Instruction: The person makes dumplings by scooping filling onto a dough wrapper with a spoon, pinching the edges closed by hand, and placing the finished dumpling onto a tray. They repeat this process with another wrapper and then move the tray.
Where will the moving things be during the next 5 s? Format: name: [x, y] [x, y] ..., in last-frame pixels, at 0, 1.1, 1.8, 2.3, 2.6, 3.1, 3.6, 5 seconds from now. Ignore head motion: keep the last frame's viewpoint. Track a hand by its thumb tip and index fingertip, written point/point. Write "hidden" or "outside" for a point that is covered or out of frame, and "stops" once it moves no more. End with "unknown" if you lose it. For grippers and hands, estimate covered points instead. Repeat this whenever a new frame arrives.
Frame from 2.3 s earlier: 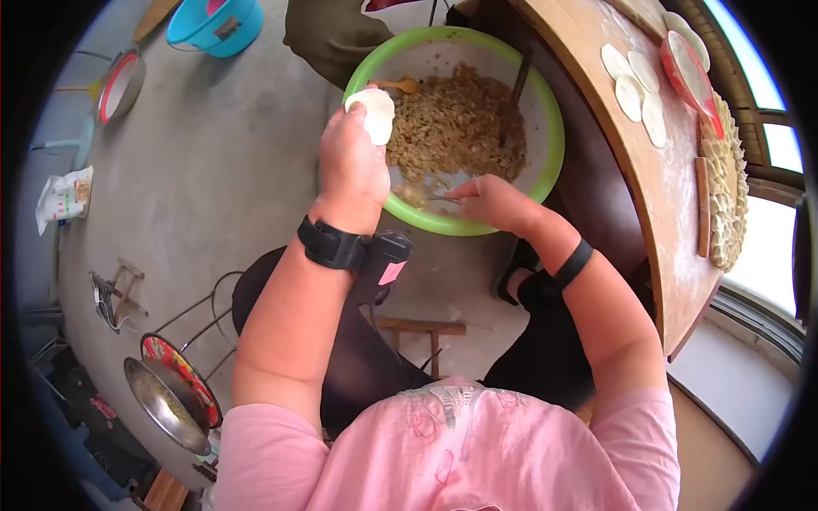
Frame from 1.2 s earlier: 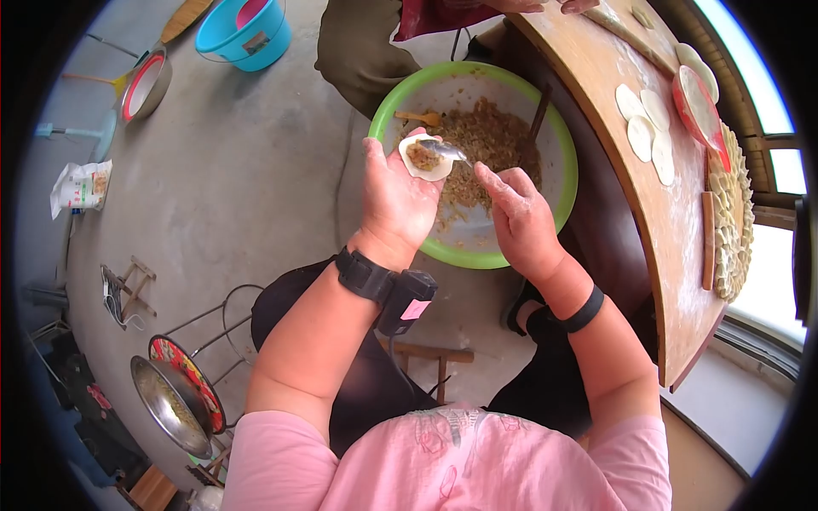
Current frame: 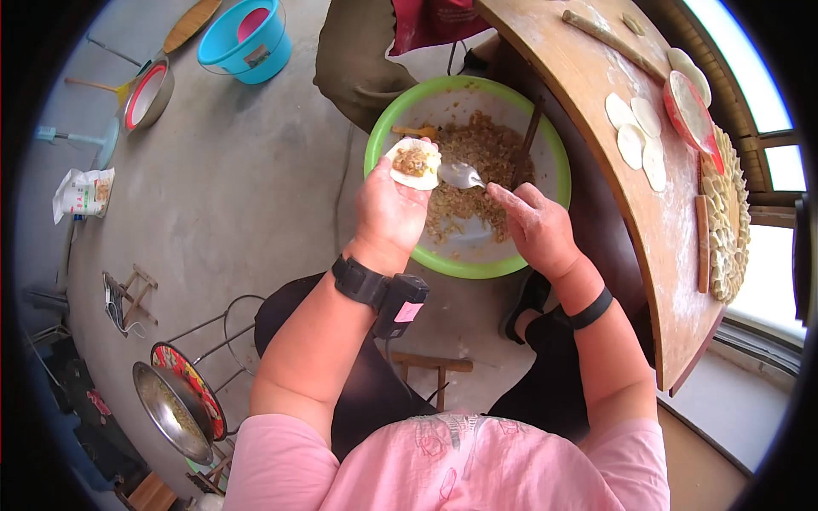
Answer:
metal spoon: [469, 179] [455, 174] [497, 187] hidden hidden hidden hidden hidden
white dumpling wrapper: [414, 164] [435, 175] [442, 171] [467, 187] [480, 195] [485, 196] [492, 199] [491, 193]
left hand: [383, 155]/[412, 139] [406, 154]/[437, 141] [416, 154]/[447, 144] [463, 178]/[481, 164] [479, 188]/[502, 173] [507, 202]/[506, 166] [512, 211]/[501, 186] [470, 167]/[504, 168]
right hand: [517, 210]/[493, 189] [507, 212]/[482, 189] [522, 205]/[508, 192] [487, 206]/[486, 196] [494, 197]/[491, 183] [503, 190]/[507, 184] [504, 198]/[511, 195] [505, 177]/[495, 193]

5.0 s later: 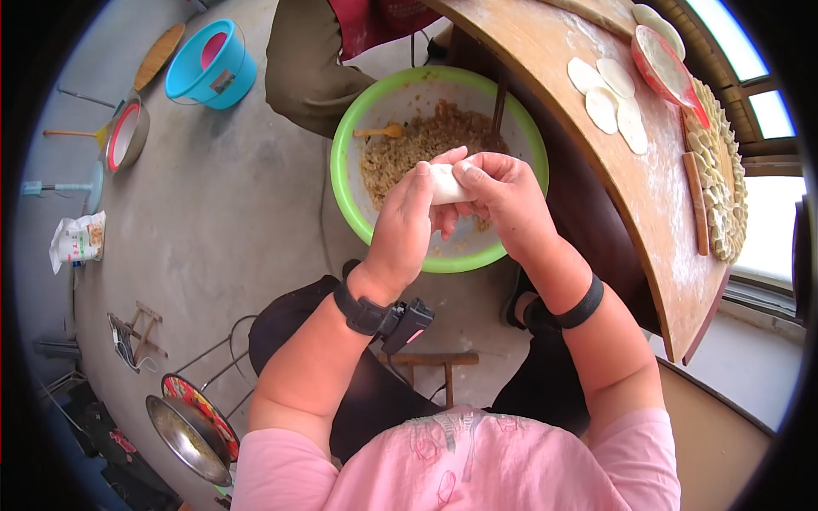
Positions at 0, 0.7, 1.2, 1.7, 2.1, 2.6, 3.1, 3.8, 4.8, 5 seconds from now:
white dumpling wrapper: [449, 184] [446, 187] [455, 204] [448, 197] [448, 194] [453, 206] [458, 220] [465, 237] [462, 207] [509, 154]
left hand: [419, 161]/[461, 156] [418, 159]/[468, 169] [444, 172]/[479, 188] [420, 157]/[474, 198] [426, 162]/[467, 198] [445, 177]/[476, 208] [452, 190]/[487, 203] [464, 209]/[490, 213] [394, 155]/[473, 174] [408, 148]/[484, 174]
right hand: [460, 165]/[454, 184] [461, 161]/[423, 196] [456, 180]/[433, 214] [463, 167]/[434, 208] [461, 168]/[430, 199] [457, 175]/[437, 224] [461, 194]/[428, 214] [470, 212]/[433, 214] [465, 189]/[464, 196] [527, 137]/[506, 143]

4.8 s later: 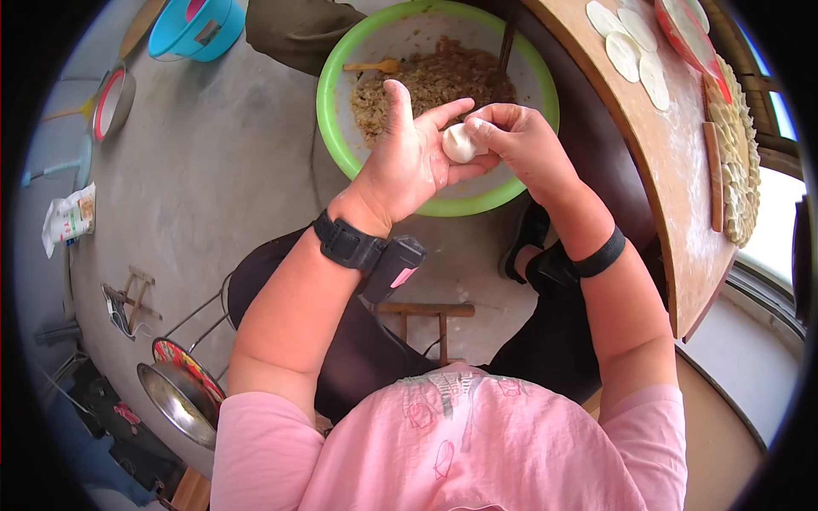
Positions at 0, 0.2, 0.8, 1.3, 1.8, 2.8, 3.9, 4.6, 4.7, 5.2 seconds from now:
white dumpling wrapper: [463, 143] [520, 85] [656, 108] [664, 117] [767, 213] [753, 212] hidden hidden hidden hidden
white dumpling wrapper: [654, 86] [654, 86] [654, 86] [654, 86] [654, 86] [654, 86] [652, 73] [502, 123] [465, 122] [408, 113]
left hand: [384, 79]/[476, 106] [400, 70]/[490, 106] [445, 88]/[513, 132] [462, 94]/[519, 139] [515, 110]/[547, 152] [556, 118]/[569, 154] [555, 126]/[578, 163] [467, 78]/[520, 91] [446, 86]/[482, 88] [389, 86]/[413, 79]
right hand: [467, 121]/[465, 130] [541, 67]/[517, 72] [692, 114]/[680, 117] [676, 114]/[671, 112] [774, 216]/[770, 216] [758, 218]/[756, 214] [666, 108]/[664, 114] [553, 139]/[555, 122] [525, 147]/[529, 138] [536, 127]/[537, 131]

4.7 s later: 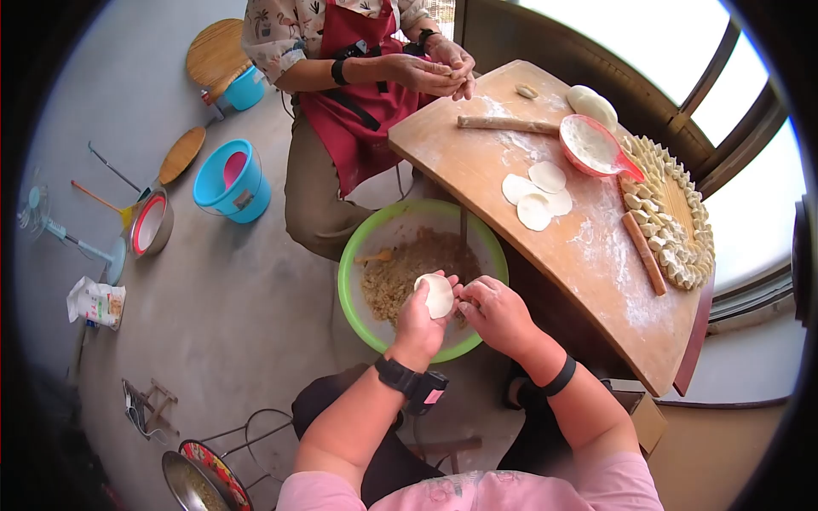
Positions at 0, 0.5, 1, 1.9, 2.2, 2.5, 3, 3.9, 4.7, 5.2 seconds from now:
metal spoon: [463, 293] [463, 293] [445, 283] [438, 320] [415, 330] [406, 326] [403, 275] [396, 287] [410, 284] [430, 260]
white dumpling wrapper: [435, 295] [400, 293] [372, 286] [370, 287] [358, 286] [338, 285] [381, 286] [376, 286] [391, 290] [388, 292]
left hand: [418, 276]/[441, 271] [385, 278]/[400, 271] [356, 275]/[371, 266] [352, 277]/[367, 267] [340, 278]/[353, 267] [322, 276]/[334, 266] [352, 280]/[375, 265] [332, 282]/[369, 266] [343, 278]/[384, 267] [347, 279]/[385, 271]
right hand: [464, 306]/[467, 299] [484, 286]/[486, 289] [463, 295]/[451, 286] [461, 317]/[452, 315] [436, 333]/[423, 329] [427, 327]/[414, 324] [431, 294]/[413, 281] [440, 299]/[416, 288] [448, 299]/[428, 287] [462, 284]/[445, 271]

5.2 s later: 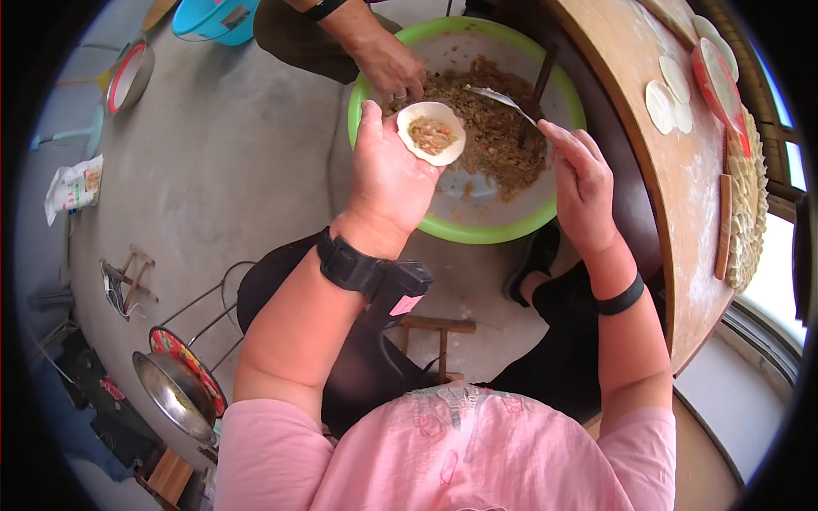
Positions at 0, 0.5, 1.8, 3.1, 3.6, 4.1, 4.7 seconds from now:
metal spoon: [506, 102] hidden hidden hidden hidden hidden [529, 165]
white dumpling wrapper: [431, 133] [465, 140] [489, 170] [486, 154] [485, 145] [486, 174] [487, 195]
left hand: [367, 101]/[434, 99] [431, 109]/[472, 110] [539, 189]/[514, 140] [464, 118]/[501, 127] [458, 112]/[494, 123] [486, 132]/[518, 161] [489, 149]/[521, 180]
right hand: [553, 156]/[536, 127] [499, 175]/[490, 157] [510, 164]/[512, 158] [500, 139]/[493, 154] [513, 124]/[465, 161] [497, 142]/[465, 184] [497, 164]/[465, 197]

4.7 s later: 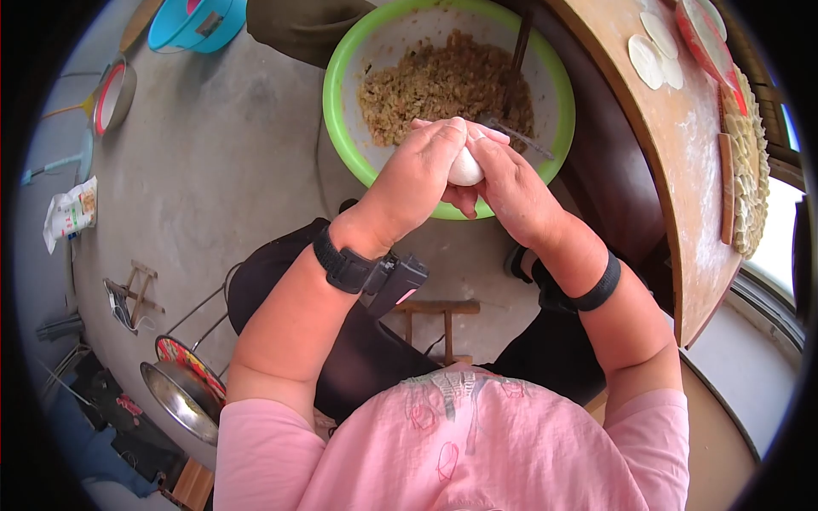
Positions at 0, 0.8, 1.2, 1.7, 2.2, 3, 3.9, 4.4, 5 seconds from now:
white dumpling wrapper: [465, 165] [468, 132] [469, 144] [475, 157] [482, 173] [469, 143] [668, 127] [675, 136] [779, 224]
left hand: [458, 115]/[500, 146] [432, 82]/[493, 107] [461, 106]/[494, 120] [470, 112]/[508, 133] [477, 144]/[507, 146] [392, 70]/[484, 97] [486, 107]/[530, 144] [533, 131]/[561, 169] [579, 142]/[590, 177]
right hand: [469, 130]/[440, 169] [495, 103]/[449, 136] [479, 112]/[461, 164] [483, 125]/[449, 146] [484, 147]/[443, 145] [477, 130]/[475, 129] [695, 139]/[683, 142] [692, 142]/[684, 139] [782, 222]/[780, 220]

